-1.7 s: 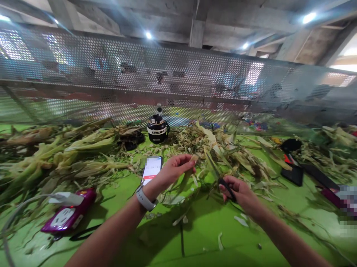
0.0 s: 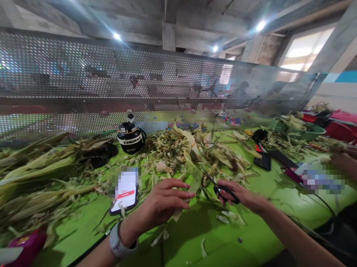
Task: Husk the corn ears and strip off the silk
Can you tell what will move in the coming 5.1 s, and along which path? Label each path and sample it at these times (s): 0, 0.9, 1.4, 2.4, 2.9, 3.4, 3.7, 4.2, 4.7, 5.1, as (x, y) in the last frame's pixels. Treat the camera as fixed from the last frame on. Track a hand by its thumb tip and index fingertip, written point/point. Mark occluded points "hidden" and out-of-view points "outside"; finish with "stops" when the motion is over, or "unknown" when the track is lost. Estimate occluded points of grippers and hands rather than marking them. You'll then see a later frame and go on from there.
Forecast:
pale green corn husk strip: (190, 196) (181, 183) (184, 183) (180, 173) (182, 179) (179, 183) (166, 172) (167, 172) (166, 176) (166, 179)
left hand: (182, 207)/(190, 210) (176, 190)/(183, 194) (179, 188)/(188, 182) (170, 180)/(168, 175) (170, 194)/(173, 188) (177, 197)/(174, 203) (171, 182)/(168, 191) (174, 183)/(173, 191) (176, 188)/(174, 190) (176, 188)/(172, 189)
right hand: (217, 193)/(221, 199) (214, 189)/(222, 189) unknown

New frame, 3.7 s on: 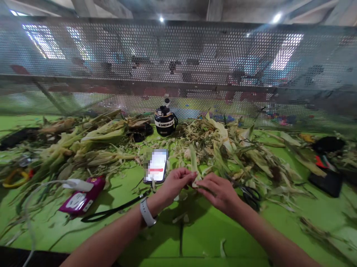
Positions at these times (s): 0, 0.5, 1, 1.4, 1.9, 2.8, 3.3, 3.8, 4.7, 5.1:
pale green corn husk strip: (194, 162) (195, 162) (194, 166) (192, 169) (193, 169) (206, 168) (211, 165) (210, 167) (197, 164) (195, 163)
left hand: (198, 173)/(193, 181) (201, 175)/(198, 182) (202, 181)/(199, 182) (202, 181)/(197, 180) (202, 184)/(200, 179) (206, 189)/(202, 189) (206, 191)/(204, 188) (208, 197)/(208, 189) (204, 186)/(199, 182) (200, 180)/(199, 178)
right hand: (200, 193)/(194, 187) (202, 183)/(202, 186) (203, 180)/(205, 183) (202, 178)/(205, 178) (201, 181)/(204, 178) (201, 177)/(207, 183) (204, 174)/(207, 178) (204, 174)/(207, 179) (208, 175)/(208, 170) (203, 185)/(197, 183)

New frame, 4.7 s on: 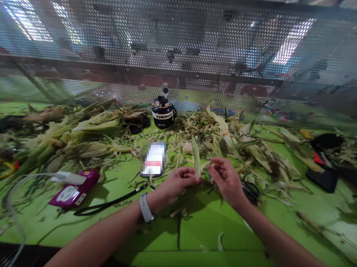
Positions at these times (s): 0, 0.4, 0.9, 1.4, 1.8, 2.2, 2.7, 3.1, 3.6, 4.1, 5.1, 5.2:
left hand: (204, 182)/(199, 176) (200, 175)/(198, 173) (200, 172)/(199, 173) (201, 175)/(200, 175) (203, 176)/(202, 175) (201, 175)/(200, 172) (201, 175)/(200, 172) (202, 178)/(201, 172) (200, 174)/(200, 171) (199, 176)/(198, 174) (203, 181)/(201, 178) (204, 183)/(202, 179)
right hand: (209, 170)/(208, 165) (203, 180)/(197, 178) (203, 179)/(198, 175) (202, 179)/(198, 176) (201, 179)/(199, 178) (202, 178)/(201, 178) (204, 175)/(204, 177) (203, 176)/(204, 172) (203, 178)/(198, 175) (205, 177)/(200, 176) (206, 176)/(204, 172) (206, 177)/(203, 173)

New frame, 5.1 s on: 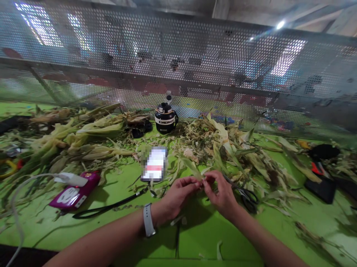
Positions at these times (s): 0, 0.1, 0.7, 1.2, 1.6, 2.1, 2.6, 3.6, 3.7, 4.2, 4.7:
left hand: (202, 187)/(201, 184) (204, 188)/(202, 185) (201, 184)/(199, 182) (200, 184)/(199, 184) (202, 184)/(200, 183) (203, 184)/(202, 184) (198, 181)/(197, 184) (196, 184)/(196, 187) (196, 184)/(196, 187) (197, 184)/(197, 186) (193, 180)/(192, 182)
right hand: (205, 182)/(204, 177) (206, 183)/(203, 179) (207, 180)/(204, 176) (205, 184)/(201, 183) (204, 180)/(203, 181) (205, 180)/(205, 169) (204, 183)/(199, 181) (202, 185)/(200, 183) (202, 185)/(200, 184) (200, 185)/(197, 185) (199, 182)/(200, 184)

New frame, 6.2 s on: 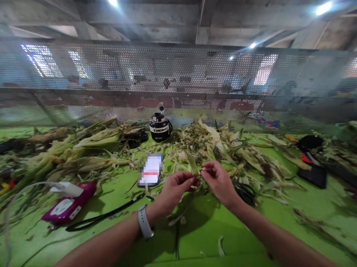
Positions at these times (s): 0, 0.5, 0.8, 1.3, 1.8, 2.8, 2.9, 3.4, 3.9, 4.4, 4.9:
right hand: (201, 172)/(203, 168) (199, 180)/(193, 178) (199, 179)/(194, 179) (200, 177)/(201, 170) (200, 178)/(199, 166) (197, 177)/(198, 179) (197, 177)/(198, 179) (201, 180)/(194, 180) (200, 180)/(195, 180) (199, 177)/(199, 180) (199, 175)/(200, 177)

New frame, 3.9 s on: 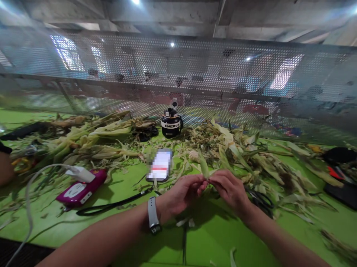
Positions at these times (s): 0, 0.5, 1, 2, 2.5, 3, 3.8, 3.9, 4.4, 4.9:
left hand: (204, 178)/(203, 179) (212, 183)/(209, 185) (210, 180)/(207, 184) (210, 182)/(206, 180) (211, 182)/(204, 180) (207, 181)/(204, 180) (206, 179)/(203, 180) (207, 179)/(204, 182) (208, 181)/(206, 182) (204, 178)/(204, 182)
right hand: (212, 183)/(207, 182) (212, 179)/(211, 182) (212, 178)/(212, 179) (211, 179)/(211, 187) (213, 176)/(215, 183) (211, 182)/(207, 181) (210, 183)/(206, 181) (210, 182)/(207, 182) stops

